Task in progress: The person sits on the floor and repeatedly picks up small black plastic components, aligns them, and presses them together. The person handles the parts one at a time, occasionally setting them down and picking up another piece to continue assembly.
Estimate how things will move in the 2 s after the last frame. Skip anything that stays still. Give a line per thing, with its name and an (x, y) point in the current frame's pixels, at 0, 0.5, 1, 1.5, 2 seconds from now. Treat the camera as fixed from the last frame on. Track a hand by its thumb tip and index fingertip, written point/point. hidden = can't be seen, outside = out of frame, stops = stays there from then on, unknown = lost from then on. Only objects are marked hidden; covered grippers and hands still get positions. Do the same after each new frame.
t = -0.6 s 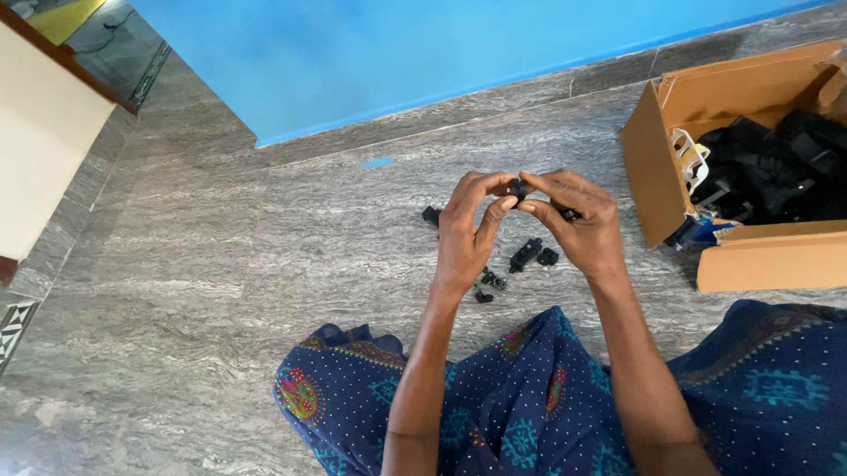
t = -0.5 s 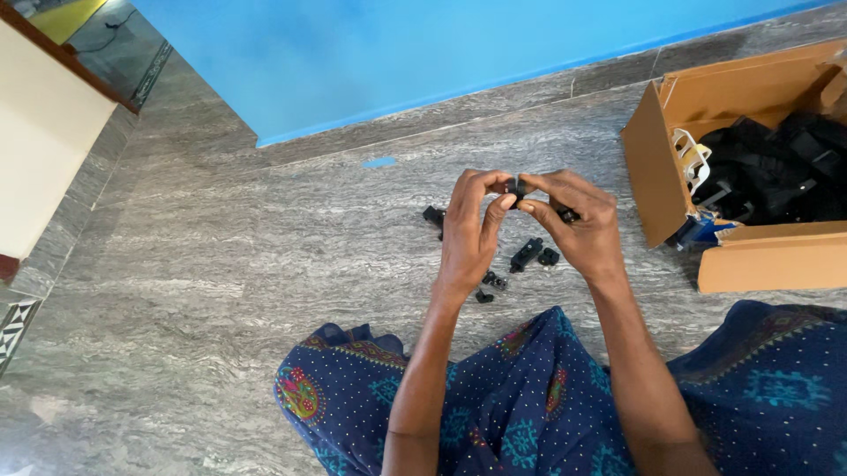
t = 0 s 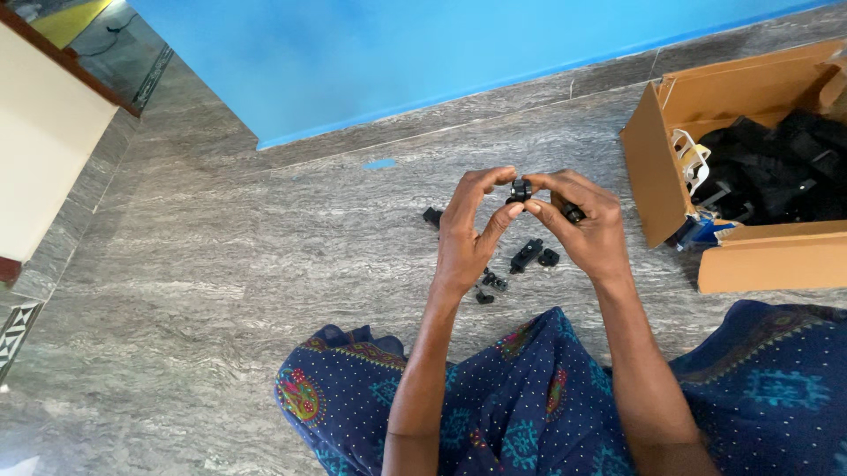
left hand: (518, 208)/(507, 171) (515, 205)/(513, 179) (504, 196)/(501, 168) (516, 210)/(511, 180) (509, 197)/(503, 184)

